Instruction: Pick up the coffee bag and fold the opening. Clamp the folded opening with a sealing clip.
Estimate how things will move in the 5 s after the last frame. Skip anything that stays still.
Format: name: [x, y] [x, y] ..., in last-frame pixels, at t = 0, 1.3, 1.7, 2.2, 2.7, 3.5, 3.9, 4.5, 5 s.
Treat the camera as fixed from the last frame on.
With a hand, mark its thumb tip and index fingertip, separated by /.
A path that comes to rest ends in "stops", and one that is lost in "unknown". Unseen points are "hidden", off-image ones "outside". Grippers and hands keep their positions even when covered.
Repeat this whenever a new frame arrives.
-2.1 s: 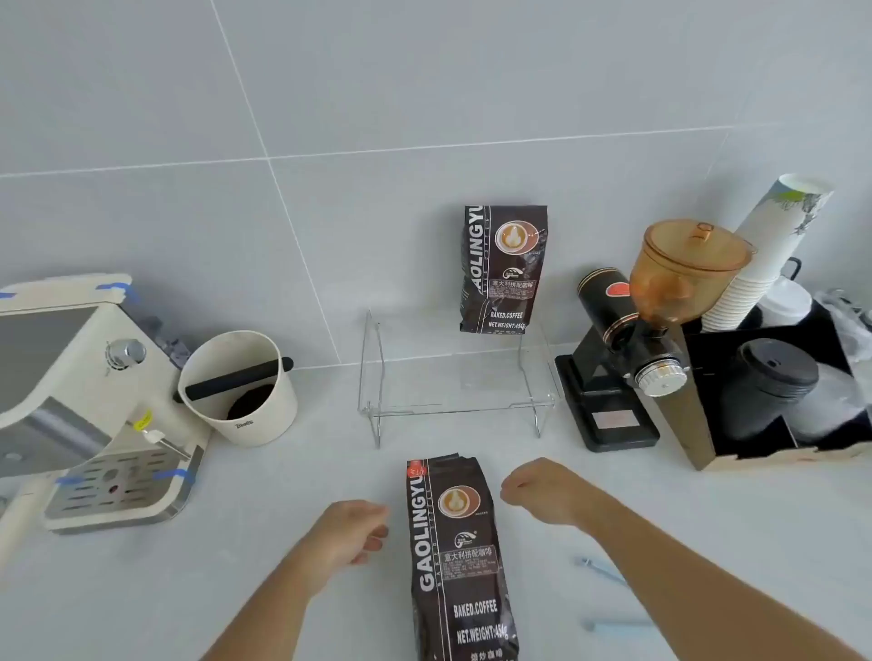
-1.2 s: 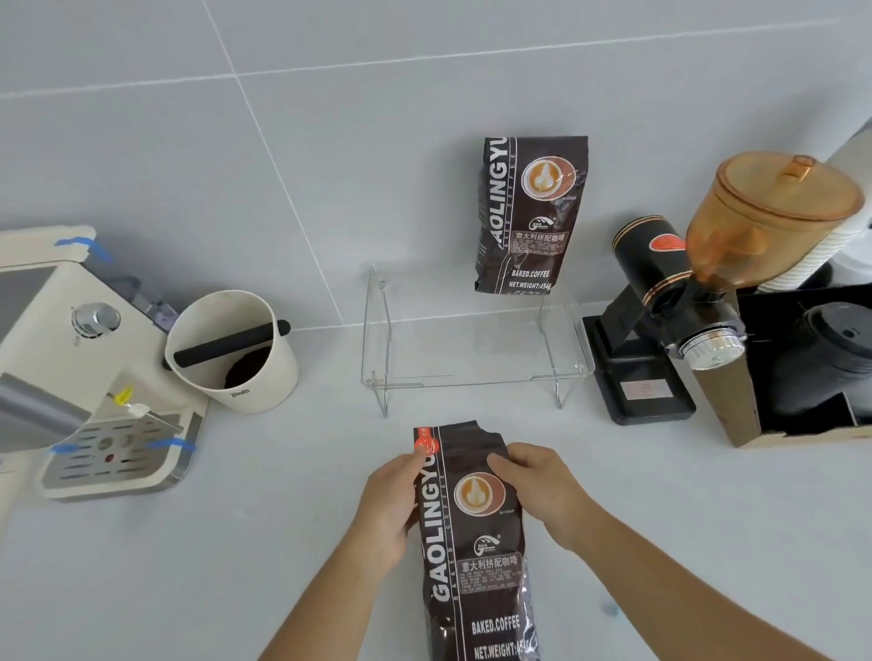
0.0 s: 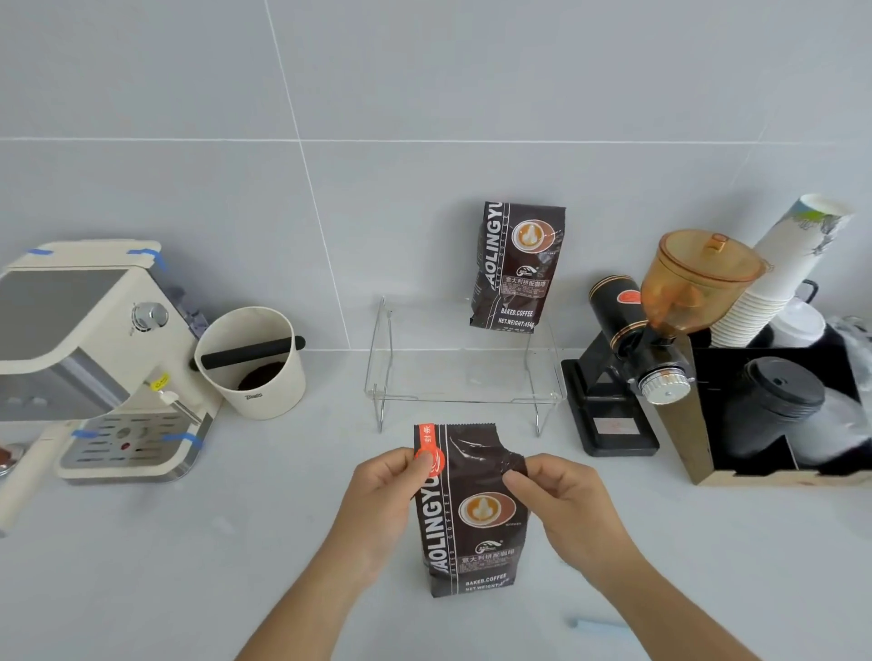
dark brown coffee bag: [471, 515] [473, 543] [474, 545] [469, 543] [469, 553] [472, 559] [473, 555] stops
light blue sealing clip: [599, 624] [599, 624] [599, 624] [599, 624] [599, 624] [599, 624] [599, 624] [599, 624] [621, 605]
left hand: [432, 452]/[446, 477] [438, 493]/[446, 467] [435, 486]/[447, 493] [430, 484]/[449, 473] [443, 521]/[458, 499] [460, 508]/[465, 514] [439, 508]/[449, 512] [428, 504]/[430, 514] [426, 514]/[436, 523]
right hand: [508, 477]/[505, 488] [475, 486]/[466, 474] [487, 478]/[480, 495] [490, 463]/[473, 469] [484, 511]/[475, 495] [495, 505]/[480, 510] [511, 501]/[502, 511] [557, 509]/[547, 504] [649, 606]/[641, 605]

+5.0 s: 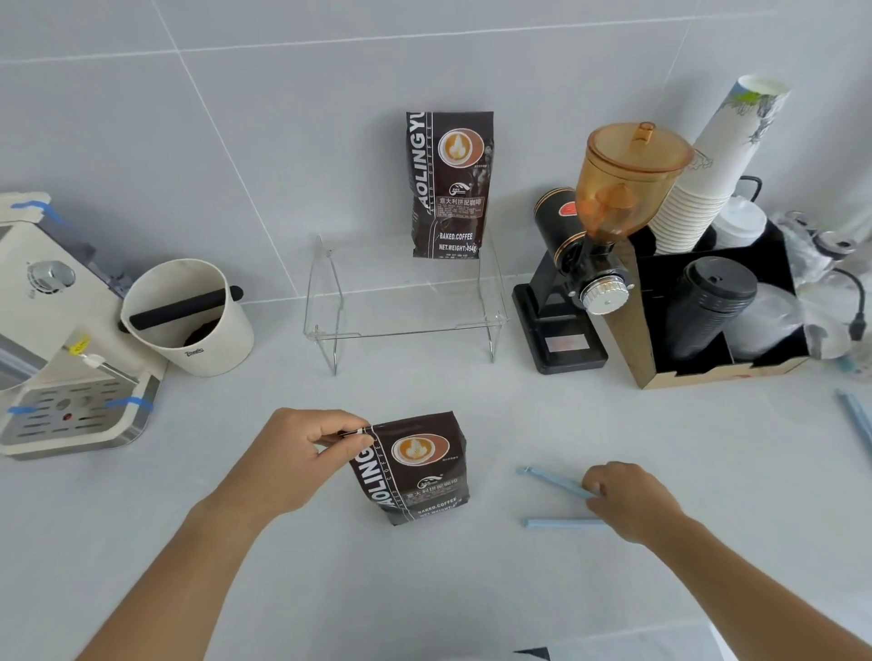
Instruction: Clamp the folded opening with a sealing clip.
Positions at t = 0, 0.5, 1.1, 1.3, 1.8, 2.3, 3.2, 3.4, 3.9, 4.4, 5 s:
light blue sealing clip: [568, 502] [572, 502] [523, 410] [472, 408] [395, 434] [382, 440] [399, 436] [386, 428] [378, 424] [369, 430] [375, 432]
left hand: [362, 440]/[370, 446] [362, 442]/[371, 442] [357, 436]/[377, 429] [353, 437]/[358, 434] [350, 449]/[348, 440] [354, 439]/[320, 385] [349, 435]/[345, 418] [348, 434]/[348, 418] [333, 439]/[346, 423] [328, 443]/[344, 436] [322, 442]/[340, 431]
right hand: [593, 499]/[586, 499] [615, 502]/[620, 514] [571, 407]/[572, 419] [522, 389]/[514, 397] [447, 393]/[436, 399] [446, 398]/[434, 410] [454, 437]/[432, 400] [439, 428]/[428, 412] [427, 418]/[432, 412] [429, 416]/[432, 413] [430, 427]/[434, 416]

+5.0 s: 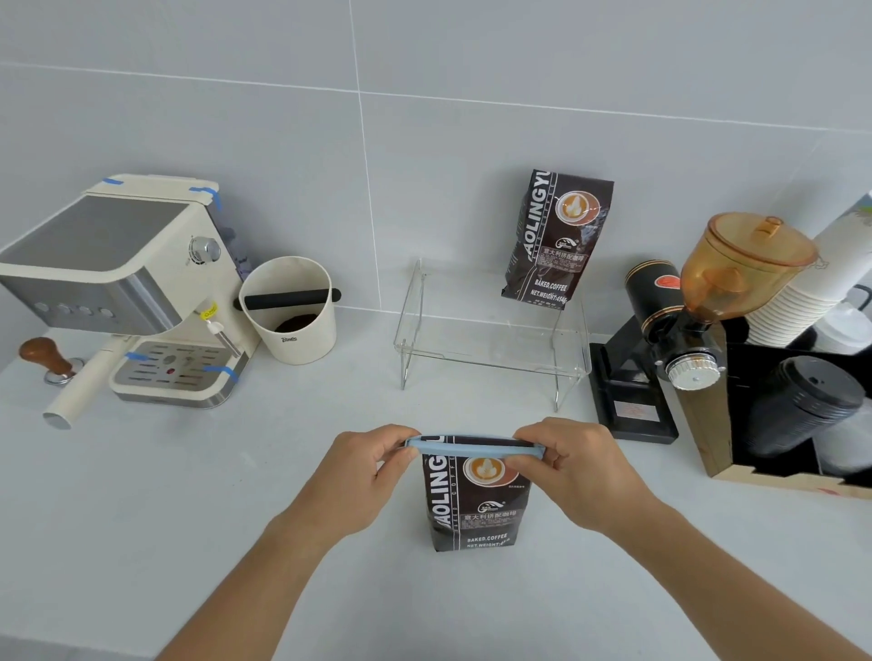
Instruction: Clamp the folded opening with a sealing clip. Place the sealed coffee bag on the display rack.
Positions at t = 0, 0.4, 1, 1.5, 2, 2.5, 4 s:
dark brown coffee bag: [476, 493] [479, 498] [477, 486] [471, 447] [474, 338] [472, 239] [464, 229]
light blue sealing clip: [474, 447] [475, 451] [474, 430] [462, 377] [471, 244] [470, 143] [464, 170]
left hand: [410, 446]/[425, 440] [418, 463]/[428, 446] [449, 524]/[450, 471] [454, 477]/[454, 445] [449, 362]/[438, 333] [452, 258]/[453, 245] [444, 257]/[445, 228]
right hand: [511, 457]/[516, 448] [517, 473]/[513, 448] [511, 524]/[501, 477] [512, 470]/[501, 430] [510, 358]/[503, 323] [508, 255]/[500, 224] [488, 252]/[483, 214]

